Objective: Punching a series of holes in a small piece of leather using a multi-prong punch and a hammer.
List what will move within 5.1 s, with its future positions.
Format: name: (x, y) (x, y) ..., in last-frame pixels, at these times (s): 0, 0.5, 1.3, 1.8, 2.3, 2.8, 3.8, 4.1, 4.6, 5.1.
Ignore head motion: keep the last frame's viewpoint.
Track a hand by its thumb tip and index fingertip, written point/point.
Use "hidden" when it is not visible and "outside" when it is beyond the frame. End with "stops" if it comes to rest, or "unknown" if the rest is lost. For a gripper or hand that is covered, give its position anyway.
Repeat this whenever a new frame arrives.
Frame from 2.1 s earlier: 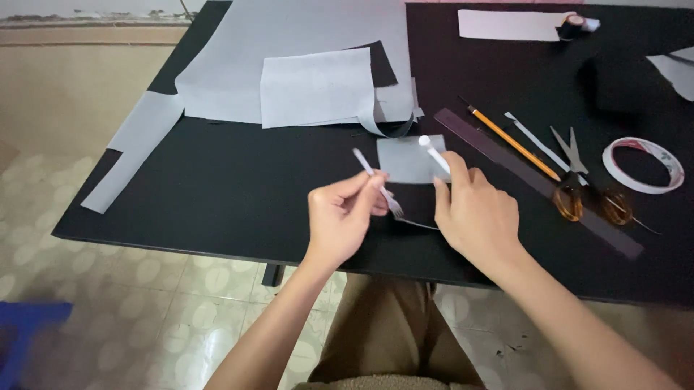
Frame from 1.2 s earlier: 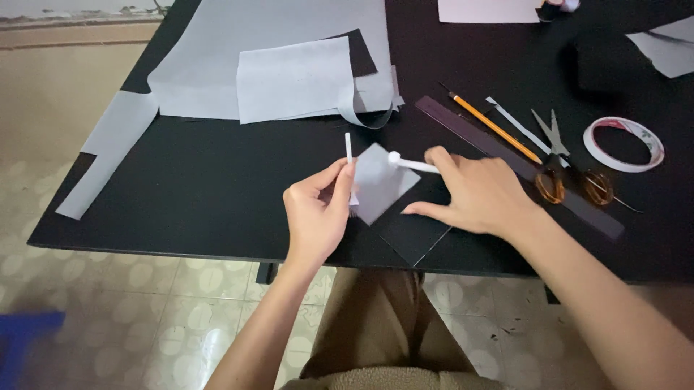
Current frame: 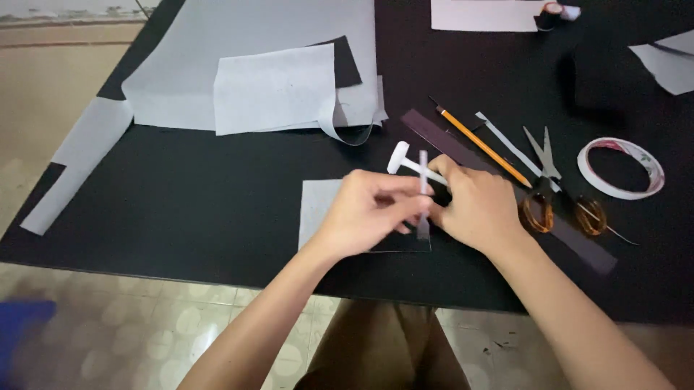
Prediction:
metal multi-prong punch: (423, 195) (426, 206) (426, 205) (424, 205) (426, 206) (427, 208) (418, 200) (420, 205) (394, 210) (392, 213)
left hand: (427, 204)/(431, 188) (423, 210)/(432, 211) (425, 210)/(432, 203) (424, 210)/(433, 202) (423, 211)/(431, 202) (424, 214)/(432, 203) (417, 205)/(423, 198) (424, 209)/(427, 205) (399, 216)/(402, 208) (403, 223)/(399, 207)
right hand: (424, 207)/(434, 176) (429, 202)/(433, 182) (428, 202)/(432, 182) (429, 200)/(432, 181) (425, 200)/(431, 180) (427, 202)/(432, 180) (424, 202)/(432, 171) (422, 204)/(429, 180) (409, 206)/(440, 195) (408, 204)/(439, 197)

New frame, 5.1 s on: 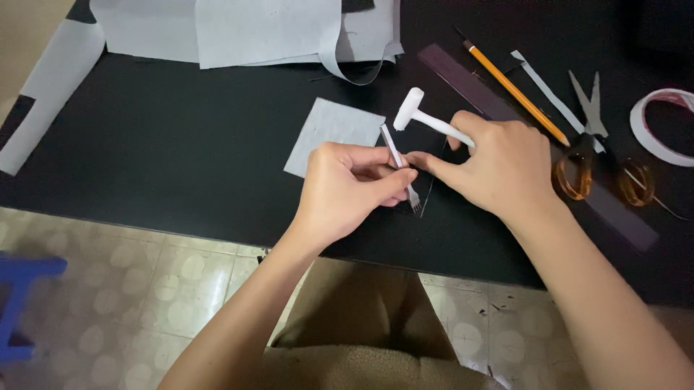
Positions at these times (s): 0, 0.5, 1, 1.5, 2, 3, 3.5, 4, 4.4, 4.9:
metal multi-prong punch: (400, 168) (403, 170) (403, 171) (404, 173) (398, 177) (398, 160) (380, 160) (379, 164) stops
small white hammer: (436, 124) (434, 126) (434, 127) (434, 128) (435, 129) (457, 104) (436, 144) stops
small black and grey leather piece: (370, 157) (370, 157) (370, 157) (371, 157) (370, 157) (400, 145) (405, 145) stops
left hand: (413, 180)/(409, 162) (412, 183)/(412, 167) (414, 183)/(410, 162) (414, 187)/(414, 170) (409, 188)/(410, 184) (408, 166)/(401, 181) (385, 168)/(396, 163) (387, 173)/(395, 169) (388, 174)/(398, 168) (387, 174)/(394, 172)
right hand: (420, 158)/(458, 152) (421, 157)/(460, 151) (418, 154)/(457, 154) (419, 155)/(458, 153) (416, 154)/(459, 153) (422, 157)/(486, 147) (420, 173)/(470, 175) stops

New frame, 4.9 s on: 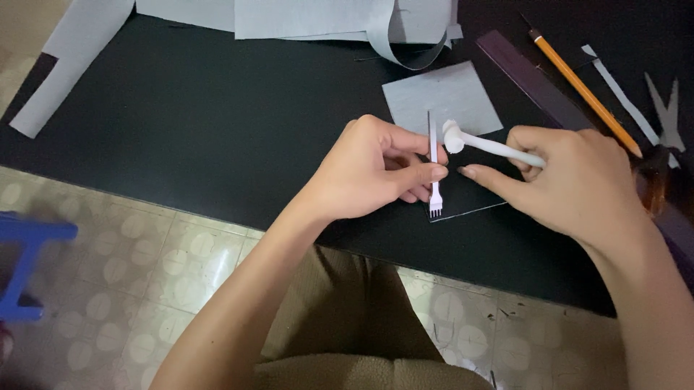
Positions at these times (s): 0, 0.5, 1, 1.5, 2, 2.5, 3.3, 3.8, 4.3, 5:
metal multi-prong punch: (434, 163) (435, 165) (432, 161) (434, 164) (441, 171) (469, 196) (459, 191) (444, 187) (506, 179) (485, 121)
small white hammer: (490, 146) (491, 146) (490, 146) (490, 146) (490, 146) (486, 146) (514, 118) (508, 120) (521, 108) (501, 131)
small black and grey leather piece: (455, 140) (455, 140) (455, 140) (455, 141) (454, 142) (453, 143) (467, 150) (450, 145) (426, 153) (418, 151)
left hand: (443, 171)/(449, 170) (444, 175)/(449, 172) (442, 172)/(448, 171) (444, 174)/(449, 171) (450, 186)/(448, 185) (462, 213)/(456, 210) (452, 208)/(463, 198) (444, 199)/(451, 200) (502, 198)/(499, 181) (496, 134)/(511, 112)
right hand: (470, 173)/(530, 184) (470, 176)/(525, 185) (470, 175)/(524, 185) (470, 173)/(525, 186) (472, 174)/(523, 187) (464, 174)/(514, 183) (501, 130)/(538, 160) (491, 136)/(534, 162) (494, 130)/(546, 146) (484, 148)/(517, 149)

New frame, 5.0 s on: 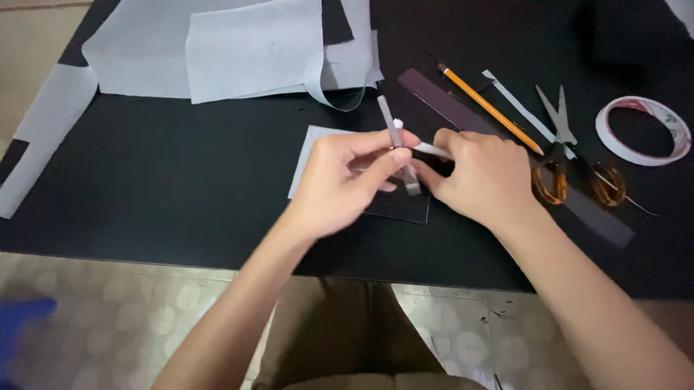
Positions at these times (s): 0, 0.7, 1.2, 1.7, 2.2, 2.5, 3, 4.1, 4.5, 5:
metal multi-prong punch: (398, 146) (429, 172) (431, 175) (433, 177) (439, 185) (428, 170) (430, 170) (437, 176) (441, 189) (447, 184)
left hand: (407, 155)/(416, 136) (433, 182)/(445, 169) (435, 184)/(446, 179) (435, 186)/(442, 185) (440, 193)/(412, 204) (430, 179)/(443, 170) (428, 178)/(441, 173) (441, 182)/(453, 179) (442, 199)/(427, 216) (449, 192)/(445, 207)
right hand: (416, 165)/(444, 161) (432, 168)/(450, 162) (437, 168)/(455, 164) (433, 164)/(458, 167) (435, 167)/(452, 166) (430, 170)/(450, 163) (430, 165)/(449, 163) (433, 168)/(450, 163) (408, 164)/(447, 164) (424, 170)/(449, 162)

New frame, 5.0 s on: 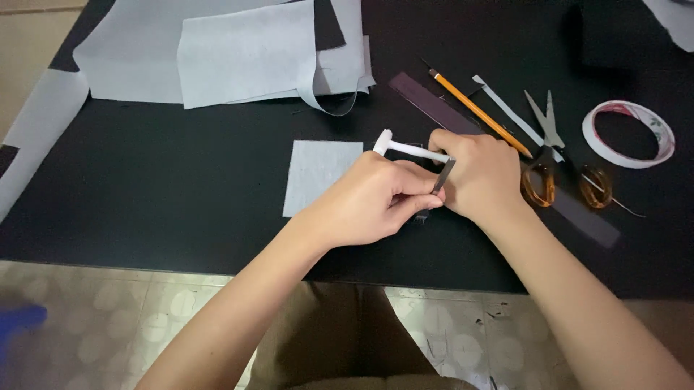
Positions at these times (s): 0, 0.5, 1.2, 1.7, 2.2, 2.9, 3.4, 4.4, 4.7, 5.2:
metal multi-prong punch: (437, 188) (439, 195) (424, 190) (430, 199) (429, 197) (419, 197) (383, 153) (417, 177) (417, 177) (424, 185)
small white hammer: (413, 151) (412, 150) (533, 117) (524, 138) (519, 133) (404, 162) (421, 175) (406, 167) (405, 167) (401, 165)
left hand: (438, 196)/(435, 211) (438, 207)/(436, 217) (425, 207)/(432, 205) (426, 214)/(436, 204) (426, 218)/(435, 207) (427, 215)/(432, 208) (397, 158)/(405, 142) (422, 185)/(429, 160) (423, 184)/(429, 160) (430, 190)/(441, 172)
right hand: (415, 175)/(439, 166) (411, 171)/(442, 166) (575, 141)/(534, 158) (570, 177)/(537, 174) (567, 170)/(555, 213) (423, 192)/(427, 170) (412, 183)/(423, 176) (423, 190)/(435, 178) (422, 187)/(436, 183) (425, 190)/(433, 184)

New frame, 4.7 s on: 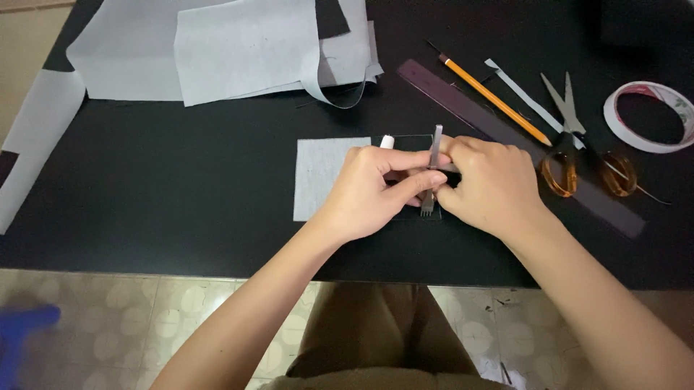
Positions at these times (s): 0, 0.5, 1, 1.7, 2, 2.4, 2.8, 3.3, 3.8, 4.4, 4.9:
metal multi-prong punch: (433, 170) (441, 178) (441, 182) (446, 194) (443, 196) (444, 191) (443, 191) (442, 189) (444, 194) (400, 153) (423, 175)
small white hammer: (418, 159) (413, 157) (416, 159) (523, 155) (487, 168) (560, 111) (552, 103) (553, 119) (424, 114) (411, 128) (410, 128)
left hand: (439, 178)/(445, 152) (448, 184)/(459, 165) (448, 196)/(460, 182) (446, 214)/(454, 203) (445, 213)/(453, 204) (444, 213)/(453, 202) (448, 211)/(452, 205) (444, 209)/(450, 202) (442, 209)/(455, 197) (412, 158)/(418, 146) (431, 176)/(437, 160)
right hand: (436, 180)/(450, 175) (439, 182)/(447, 176) (438, 182)/(445, 171) (562, 184)/(560, 187) (537, 183)/(569, 192) (593, 146)/(616, 170) (575, 146)/(569, 161) (586, 154)/(612, 177) (429, 134)/(454, 148) (423, 146)/(443, 157) (436, 165)/(443, 155)

